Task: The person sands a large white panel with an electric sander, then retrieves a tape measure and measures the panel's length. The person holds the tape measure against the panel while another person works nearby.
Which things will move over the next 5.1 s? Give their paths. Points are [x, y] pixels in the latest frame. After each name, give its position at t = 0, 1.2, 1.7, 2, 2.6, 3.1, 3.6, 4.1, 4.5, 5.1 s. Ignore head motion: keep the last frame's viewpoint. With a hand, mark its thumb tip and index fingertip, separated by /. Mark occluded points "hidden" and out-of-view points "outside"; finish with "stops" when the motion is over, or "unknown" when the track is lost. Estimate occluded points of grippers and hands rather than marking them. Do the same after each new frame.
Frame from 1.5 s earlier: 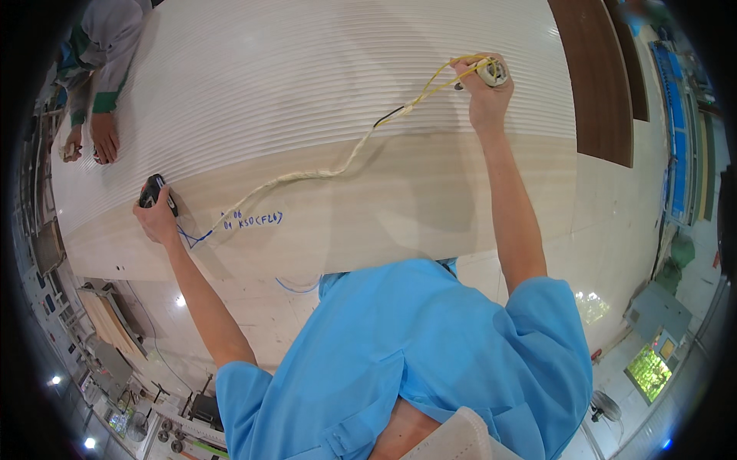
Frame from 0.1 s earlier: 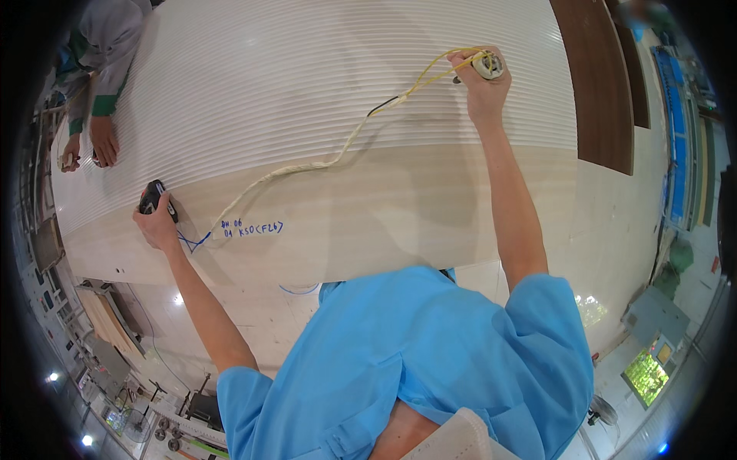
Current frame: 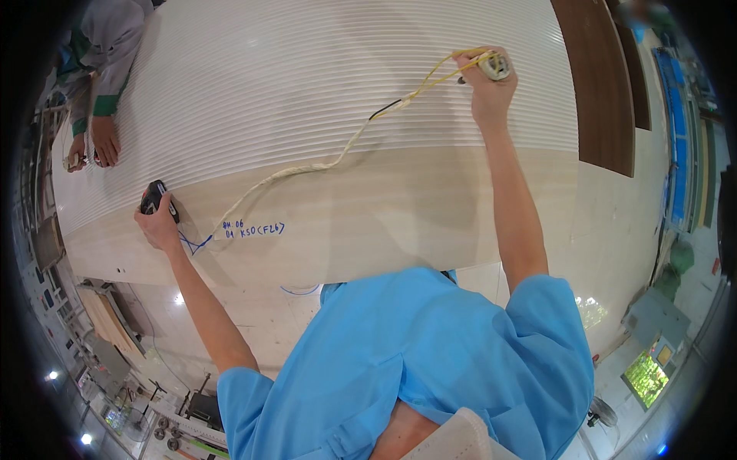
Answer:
small electric sander with yellow cord: [494, 66] [492, 45] [489, 40] [495, 38] [491, 26] [486, 23] [482, 19] [482, 15] [477, 16] [476, 13]
right hand: [461, 57]/[470, 53] [457, 41]/[468, 39] [455, 35]/[465, 33] [458, 32]/[468, 31] [457, 24]/[467, 23] [455, 21]/[461, 17] [451, 16]/[458, 14] [450, 13]/[456, 10] [448, 15]/[454, 11] [446, 9]/[452, 7]

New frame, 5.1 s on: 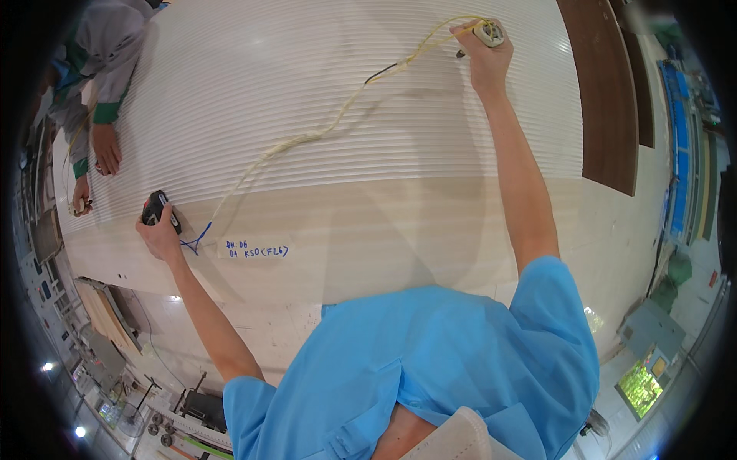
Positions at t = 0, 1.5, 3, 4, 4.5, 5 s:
small electric sander with yellow cord: [489, 33] [484, 19] outside outside outside outside
black battery pack: [158, 209] [160, 191] [160, 161] stops
left hand: [168, 204]/[142, 217] [169, 186]/[142, 197] [171, 155]/[142, 164] unknown
right hand: [459, 28]/[465, 27] [455, 17]/[461, 14] outside outside outside outside

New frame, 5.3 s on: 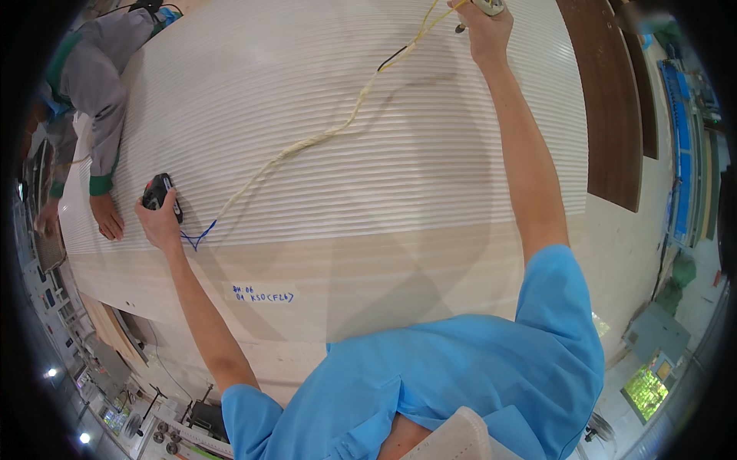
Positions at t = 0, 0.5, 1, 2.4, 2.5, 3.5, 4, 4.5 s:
small electric sander with yellow cord: [488, 6] [488, 3] outside [460, 9] [460, 8] outside outside outside
right hand: outside/[467, 5] outside/[465, 3] outside outside outside outside outside outside

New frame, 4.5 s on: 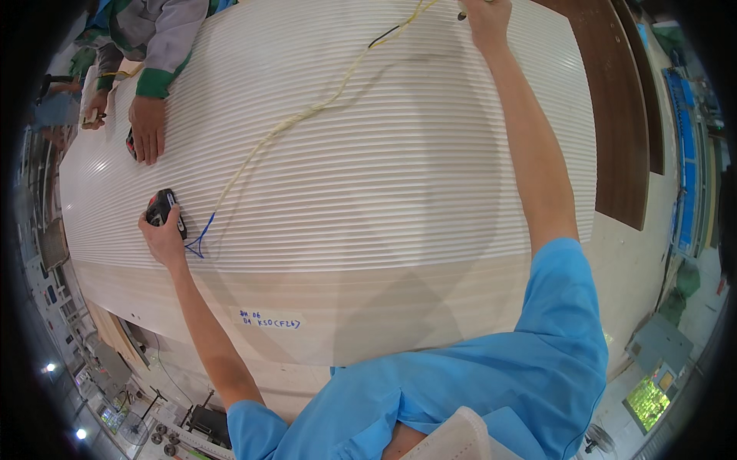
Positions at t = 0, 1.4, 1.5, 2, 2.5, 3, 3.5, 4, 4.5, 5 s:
small electric sander with yellow cord: [464, 14] [459, 3] [458, 3] [456, 2] outside hidden hidden hidden hidden hidden
black battery pack: [165, 210] [162, 205] [162, 206] [162, 205] [162, 204] [161, 203] [161, 197] stops
left hand: [174, 206]/[146, 212] [173, 201]/[145, 207] [172, 201]/[145, 206] [172, 200]/[144, 206] [171, 199]/[144, 206] [171, 199]/[143, 205] [170, 193]/[143, 199] stops

